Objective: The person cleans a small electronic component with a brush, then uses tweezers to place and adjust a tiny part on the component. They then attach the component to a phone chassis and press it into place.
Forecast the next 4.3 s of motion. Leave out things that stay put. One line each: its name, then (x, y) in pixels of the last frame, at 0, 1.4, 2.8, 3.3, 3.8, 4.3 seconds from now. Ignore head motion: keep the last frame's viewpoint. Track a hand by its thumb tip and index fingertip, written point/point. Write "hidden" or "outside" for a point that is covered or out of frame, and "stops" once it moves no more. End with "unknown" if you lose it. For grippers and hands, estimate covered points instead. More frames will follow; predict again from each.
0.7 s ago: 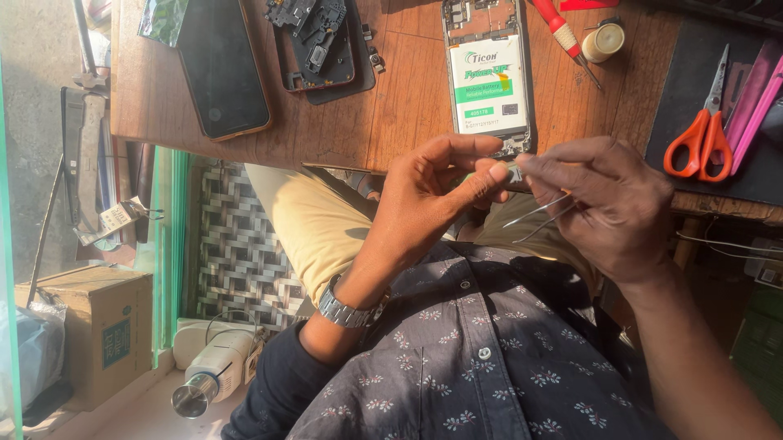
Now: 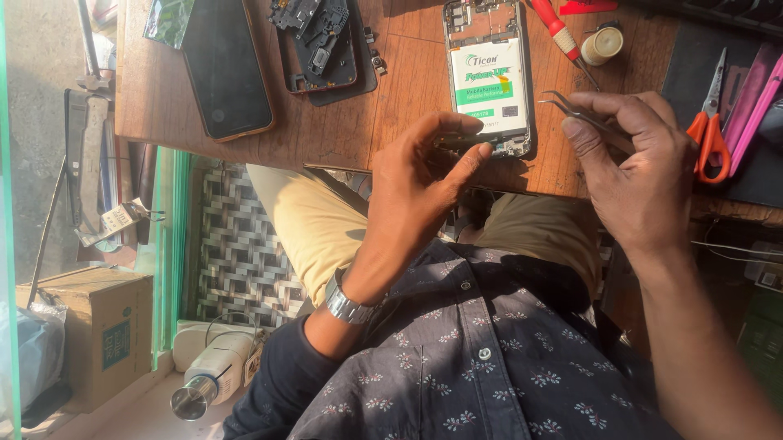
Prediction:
small green circuit board: (471, 142) (481, 111) stops
left hand: (484, 158)/(476, 126) (262, 154)/(204, 139) (303, 153)/(256, 130) (268, 151)/(219, 138) (302, 144)/(228, 115) (283, 129)/(197, 106)

